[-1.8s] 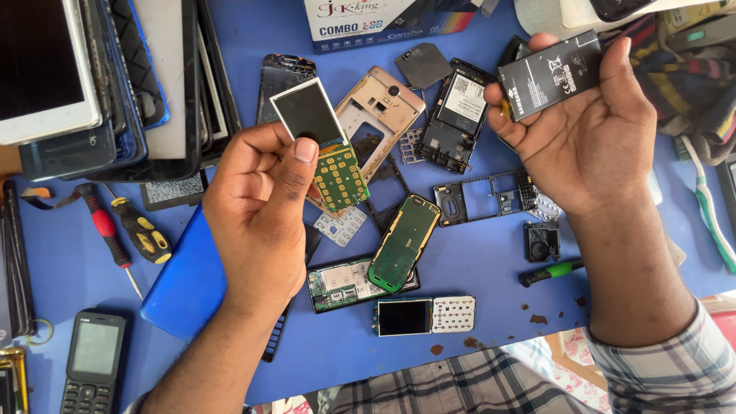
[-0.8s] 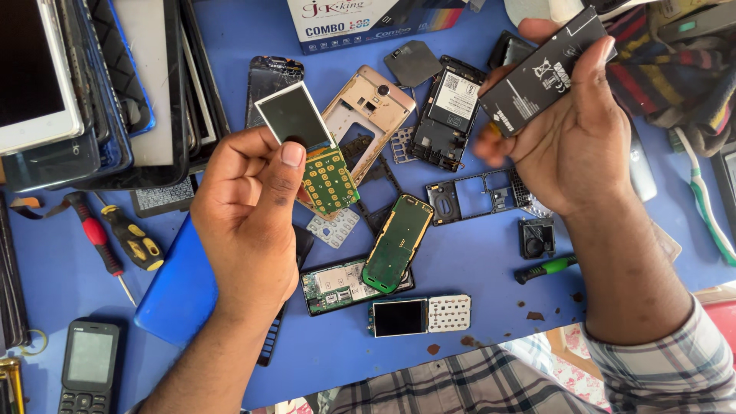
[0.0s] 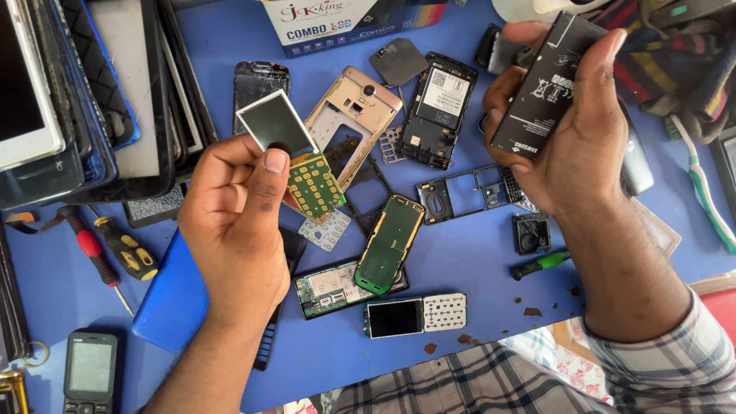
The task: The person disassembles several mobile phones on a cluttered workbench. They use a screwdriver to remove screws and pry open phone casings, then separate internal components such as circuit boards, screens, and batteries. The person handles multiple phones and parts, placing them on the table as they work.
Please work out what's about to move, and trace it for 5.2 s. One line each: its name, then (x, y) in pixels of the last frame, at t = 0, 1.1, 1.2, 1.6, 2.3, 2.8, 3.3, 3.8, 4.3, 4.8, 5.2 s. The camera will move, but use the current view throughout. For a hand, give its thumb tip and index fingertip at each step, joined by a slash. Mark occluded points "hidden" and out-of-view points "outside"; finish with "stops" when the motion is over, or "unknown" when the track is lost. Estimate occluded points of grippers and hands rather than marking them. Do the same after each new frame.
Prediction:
black Samsung battery: (549, 87) (460, 61) (446, 62) (455, 104) (456, 124) (453, 116) (442, 125) (436, 123) (442, 117) stops
green keypad circuit board with screen: (297, 156) (297, 156) (297, 157) (298, 157) (301, 159) (300, 160) (300, 159) (304, 157) (315, 163) (351, 166) (353, 171)
left hand: (277, 159)/(272, 150) (278, 163)/(273, 154) (278, 163)/(273, 154) (280, 163)/(273, 152) (283, 164)/(280, 153) (282, 165)/(279, 157) (279, 163)/(275, 152) (283, 156)/(277, 143) (292, 165)/(287, 154) (336, 172)/(328, 164) (339, 172)/(329, 165)
right hand: (638, 35)/(522, 56) (466, 106)/(470, 44) (475, 97)/(476, 52) (507, 74)/(497, 59) (490, 80)/(488, 75) (493, 61)/(496, 66) (476, 82)/(466, 81) (487, 85)/(483, 65) (469, 113)/(487, 107) outside outside

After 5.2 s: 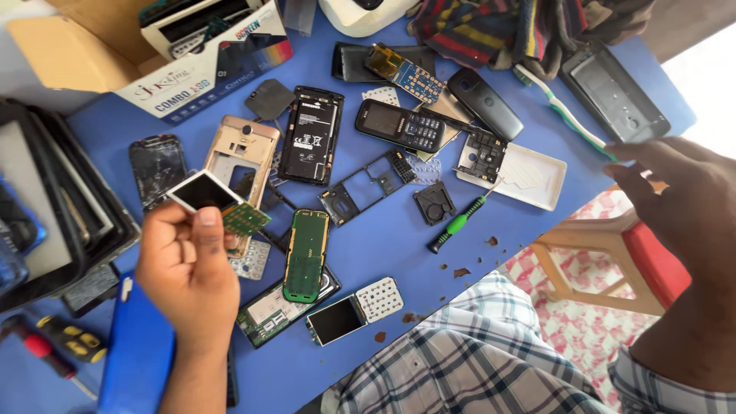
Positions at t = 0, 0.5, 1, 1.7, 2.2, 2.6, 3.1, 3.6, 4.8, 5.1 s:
black and yellow keypad phone: (400, 125) (400, 125) (389, 115) (415, 147) (416, 157) (415, 157) (382, 223) (380, 247) (381, 197) (387, 198)
tiny yellow piece: (658, 186) (602, 158) stops
left hand: (207, 213)/(202, 210) (217, 212)/(209, 213) (231, 210)/(213, 213) (229, 210)/(213, 209) (227, 212)/(211, 216) (228, 211)/(209, 210) (225, 212)/(207, 217) (229, 207)/(213, 211) (206, 208)/(211, 211) (206, 204)/(213, 201)
right hand: (612, 168)/(617, 144) (420, 168)/(419, 121) (426, 149)/(427, 111) (451, 185)/(461, 151) (451, 167)/(443, 138) (448, 177)/(448, 154) (419, 244)/(431, 250) (402, 257)/(424, 253) (416, 216)/(407, 209) (416, 223)/(412, 212)

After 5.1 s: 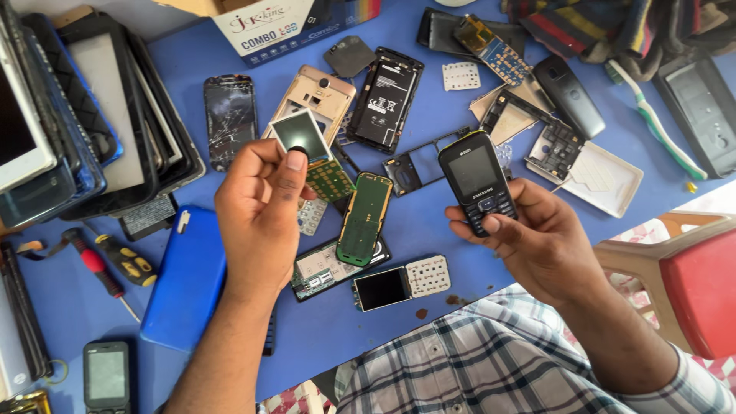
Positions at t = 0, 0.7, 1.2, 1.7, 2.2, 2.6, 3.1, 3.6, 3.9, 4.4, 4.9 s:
green keypad circuit board with screen: (315, 159) (314, 153) (315, 155) (317, 154) (319, 157) (322, 157) (318, 161) (295, 168) (302, 173) (323, 186) (332, 184)
black and yellow keypad phone: (480, 185) (504, 251) (507, 274) (508, 288) (500, 225) (474, 195) (456, 243) (438, 236) (421, 239) stops
left hand: (298, 158)/(301, 156) (295, 155)/(295, 150) (298, 157)/(298, 153) (300, 155)/(298, 152) (304, 160)/(299, 156) (308, 159)/(300, 154) (304, 162)/(295, 159) (281, 166)/(279, 168) (288, 166)/(289, 170) (314, 177)/(310, 177) (329, 185)/(320, 171)
right hand: (491, 217)/(488, 205) (483, 258)/(499, 235) (496, 258)/(499, 245) (489, 264)/(498, 258) (491, 243)/(489, 225) (487, 228)/(482, 213) (477, 272)/(473, 225) (457, 285)/(456, 217) (439, 288)/(441, 226) (443, 287)/(442, 232) (443, 290)/(440, 234)

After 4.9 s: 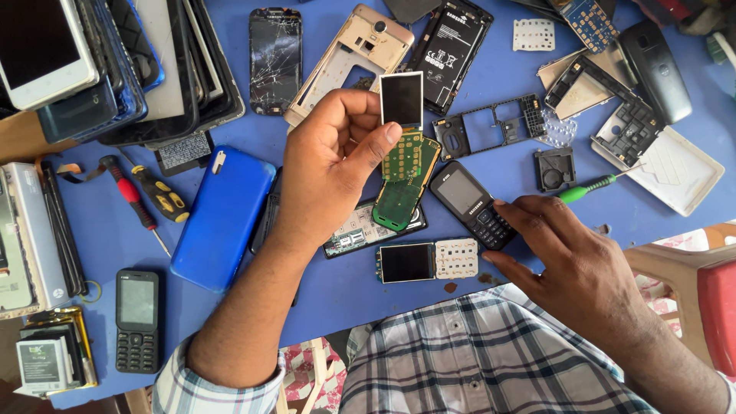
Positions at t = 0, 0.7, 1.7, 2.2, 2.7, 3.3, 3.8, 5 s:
green keypad circuit board with screen: (403, 128) (406, 132) (410, 177) (404, 177) (403, 172) (397, 154) stops
black and yellow keypad phone: (474, 206) (478, 202) (483, 185) (481, 192) (479, 192) (507, 196) (456, 183) (363, 114)
green-handled screwdriver: (574, 193) (574, 193) (574, 193) (574, 193) (574, 193) (574, 193) (574, 193) (599, 155)
left hand: (397, 129)/(389, 112) (398, 134)/(389, 117) (410, 172)/(404, 144) (400, 175)/(389, 149) (408, 176)/(390, 145) (437, 173)/(413, 137) (473, 213)/(451, 120) (360, 114)/(335, 67)
right hand: (490, 264)/(502, 205) (501, 250)/(510, 207) (516, 223)/(522, 187) (538, 232)/(551, 187) (483, 240)/(493, 182) (535, 241)/(520, 193) (471, 246)/(486, 190) (647, 221)/(647, 209)

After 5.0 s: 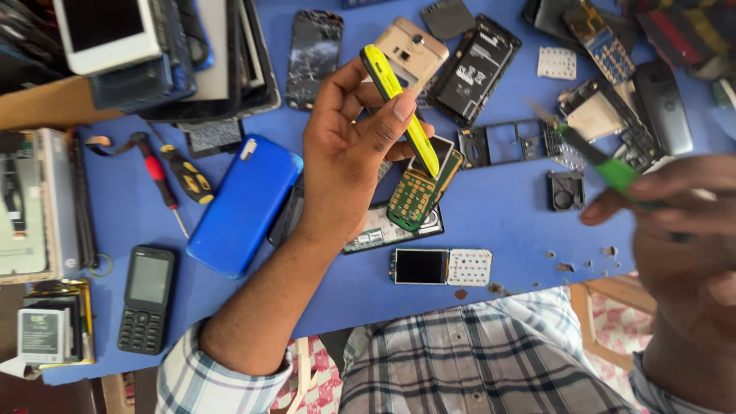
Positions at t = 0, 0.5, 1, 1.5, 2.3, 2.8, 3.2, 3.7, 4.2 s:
black and yellow keypad phone: (400, 110) (334, 40) (329, 39) (328, 46) (348, 43) (392, 85) (406, 87) (409, 72) (419, 79)
green-handled screwdriver: (615, 173) (482, 26) (442, 117) (460, 116) (465, 110) (473, 100) (471, 99) (442, 106) (445, 105)
left hand: (403, 108)/(381, 63) (317, 33)/outside (278, 8)/outside (284, 7)/outside (351, 41)/outside (358, 57)/(403, 47) (422, 95)/(393, 19) (448, 123)/(406, 9) (453, 119)/(417, 16)
right hand: (658, 236)/(659, 225) (514, 42)/(517, 11) (457, 131)/(453, 92) (465, 130)/(456, 100) (466, 119)/(464, 89) (474, 108)/(477, 79) (471, 111)/(473, 78) (473, 132)/(460, 92) (478, 132)/(464, 91)

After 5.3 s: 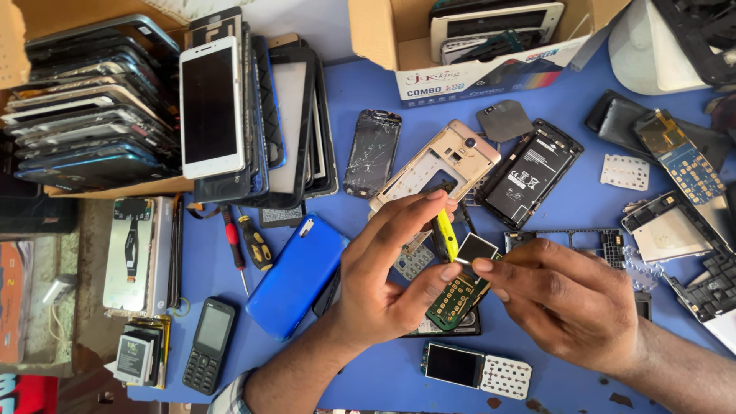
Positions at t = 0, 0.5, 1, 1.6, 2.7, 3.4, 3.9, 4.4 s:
black and yellow keypad phone: (445, 232) (438, 234) (427, 234) (427, 241) (439, 243) (448, 249) (425, 219) (443, 222)
green-handled screwdriver: (469, 263) (464, 266) (462, 267) (464, 275) (470, 279) (475, 277) (467, 268) (464, 254)
left hand: (460, 266)/(436, 199) (449, 253)/(416, 193) (452, 256)/(403, 204) (455, 257)/(402, 223) (465, 263)/(417, 229) (464, 271)/(426, 221) (426, 243)/(383, 182) (442, 247)/(398, 199)
right hand: (501, 287)/(486, 261) (495, 287)/(486, 263) (496, 288)/(483, 263) (497, 291)/(483, 272) (494, 293)/(491, 280) (500, 304)/(494, 283) (500, 286)/(492, 269) (498, 281)/(483, 254)

